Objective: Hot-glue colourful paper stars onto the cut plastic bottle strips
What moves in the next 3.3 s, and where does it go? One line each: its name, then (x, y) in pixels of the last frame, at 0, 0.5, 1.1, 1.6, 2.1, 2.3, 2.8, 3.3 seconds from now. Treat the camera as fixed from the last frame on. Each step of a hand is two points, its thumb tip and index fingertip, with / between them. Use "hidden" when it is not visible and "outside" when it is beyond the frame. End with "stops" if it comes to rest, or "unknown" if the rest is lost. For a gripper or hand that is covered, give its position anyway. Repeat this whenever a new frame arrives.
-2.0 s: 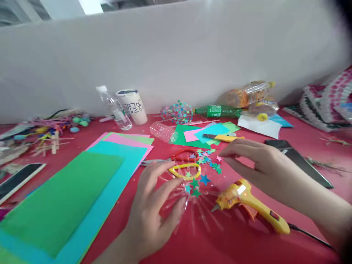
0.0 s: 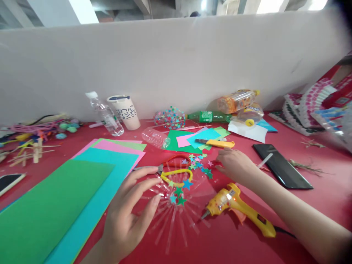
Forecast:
yellow hot glue gun: (235, 203) (235, 203) (234, 202) (233, 202) (247, 185) (254, 182) (258, 215) (254, 234)
red paper star: hidden (205, 176) (198, 212) (151, 177) (164, 187) (169, 192) (183, 202) (183, 205)
left hand: (153, 195)/(161, 183) (156, 195)/(165, 189) (195, 219)/(200, 224) (148, 181)/(153, 186) (146, 178)/(149, 194) (163, 200)/(168, 207) (175, 208)/(177, 224) (175, 207)/(178, 230)
right hand: (215, 167)/(215, 161) (211, 169)/(210, 179) (211, 222)/(204, 230) (238, 198)/(249, 204) (254, 191)/(244, 182) (252, 207)/(251, 208) (241, 231)/(231, 222) outside/(229, 254)

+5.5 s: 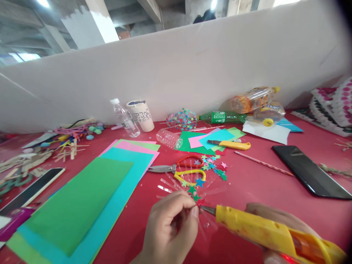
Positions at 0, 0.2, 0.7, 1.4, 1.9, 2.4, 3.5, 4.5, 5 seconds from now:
yellow hot glue gun: (272, 235) (272, 234) (266, 221) (261, 211) (238, 215) stops
clear plastic bottle top cut into strips: (191, 194) (191, 194) (191, 194) (191, 194) (191, 194) (191, 194) (183, 209) (192, 212) (190, 206)
red paper star: (200, 203) (200, 204) (200, 206) (179, 180) (186, 191) (210, 197) (214, 207) (210, 224) (208, 211)
left hand: (191, 204)/(196, 227) (190, 205)/(197, 226) (193, 219)/(203, 227) (175, 180)/(178, 196) (182, 191)/(180, 204) (181, 188)/(184, 196) (174, 178)/(175, 181) (189, 206)/(192, 209) (184, 193)/(192, 188)

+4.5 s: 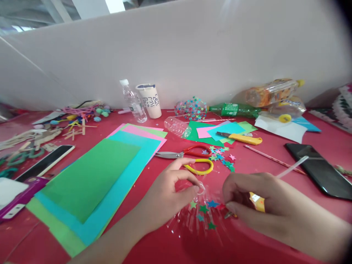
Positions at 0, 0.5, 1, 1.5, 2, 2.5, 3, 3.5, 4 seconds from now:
clear plastic bottle top cut into strips: (200, 196) (198, 190) (198, 186) (196, 190) (201, 187) (192, 179) (194, 183) (196, 189) (196, 191)
red paper star: (222, 208) (220, 195) (223, 182) (225, 204) (214, 176) (208, 167) (224, 183) (214, 179) hidden
left hand: (199, 190)/(202, 193) (194, 178)/(202, 173) (183, 163)/(194, 168) (182, 190)/(183, 177) (180, 218)/(187, 193) (181, 179)/(182, 178) (181, 180)/(184, 174) (184, 194)/(191, 189) (189, 206)/(196, 204)
right hand: (235, 207)/(237, 218) (226, 194)/(232, 203) (228, 181)/(234, 189) (223, 197)/(229, 200) (215, 174)/(221, 178) (209, 167)/(214, 168) (222, 179)/(231, 186) (215, 176)/(222, 183) (224, 195)/(224, 203)

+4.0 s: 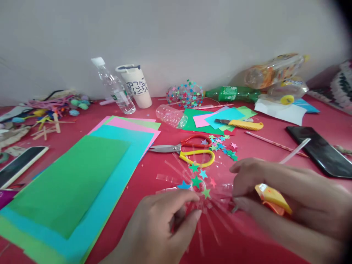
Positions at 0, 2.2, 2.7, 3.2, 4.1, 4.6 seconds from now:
clear plastic bottle top cut into strips: (200, 188) (204, 184) (204, 184) (203, 184) (209, 185) (213, 182)
red paper star: hidden (206, 205) (205, 204) (206, 201) (211, 194) (222, 192)
right hand: (240, 197)/(242, 209) (220, 203)/(217, 213) (219, 203)/(220, 211) (222, 198)/(217, 208) (231, 173)/(233, 180) (239, 170)/(241, 177)

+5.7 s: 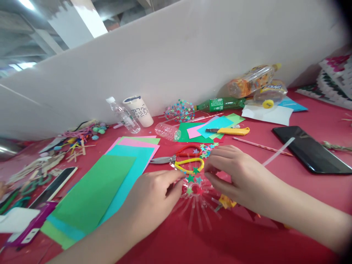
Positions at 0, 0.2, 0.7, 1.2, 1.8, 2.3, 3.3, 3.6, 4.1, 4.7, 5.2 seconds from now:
yellow hot glue gun: (227, 202) (227, 202) (227, 202) (227, 202) (227, 202) (227, 202) (227, 202) (227, 202) (227, 202) (227, 202) (249, 193)
clear plastic bottle top cut into strips: (194, 188) (186, 185) stops
light green paper star: hidden hidden hidden hidden hidden hidden hidden (212, 144) (196, 177) (202, 188) (185, 176)
left hand: (181, 182)/(186, 181) (173, 167)/(171, 170) (165, 160)/(154, 177) (163, 163)/(160, 170) (164, 163)/(161, 177) (178, 169)/(177, 174) (171, 167)/(171, 168) (159, 160)/(159, 162) (197, 180)/(200, 184) (203, 190)/(208, 193) (183, 182)/(184, 187)
right hand: (209, 172)/(210, 180) (210, 169)/(211, 178) (215, 168)/(216, 172) (230, 157)/(229, 156) (223, 157)/(226, 155) (220, 162)/(220, 157) (202, 156)/(201, 150) (211, 144)/(216, 151) (205, 176)/(204, 183) (211, 191)/(205, 193) (255, 194)/(262, 194)

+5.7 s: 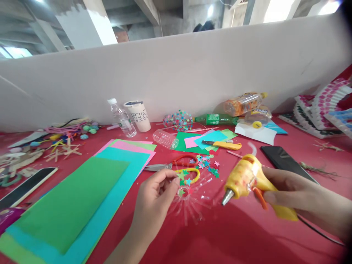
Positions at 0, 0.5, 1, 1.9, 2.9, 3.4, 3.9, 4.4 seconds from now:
yellow hot glue gun: (244, 201) (248, 195) (248, 198) (247, 206) (247, 207) (264, 184) (242, 207) (210, 213)
light green paper star: (181, 177) (187, 181) (190, 185) (190, 185) (190, 185) (176, 170) (175, 170) (185, 183)
left hand: (180, 178)/(180, 182) (182, 184)/(183, 191) (184, 190)/(187, 199) (184, 191)/(187, 200) (183, 191)/(188, 198) (172, 174)/(175, 177) (171, 172)/(174, 175) (181, 182)/(183, 189)

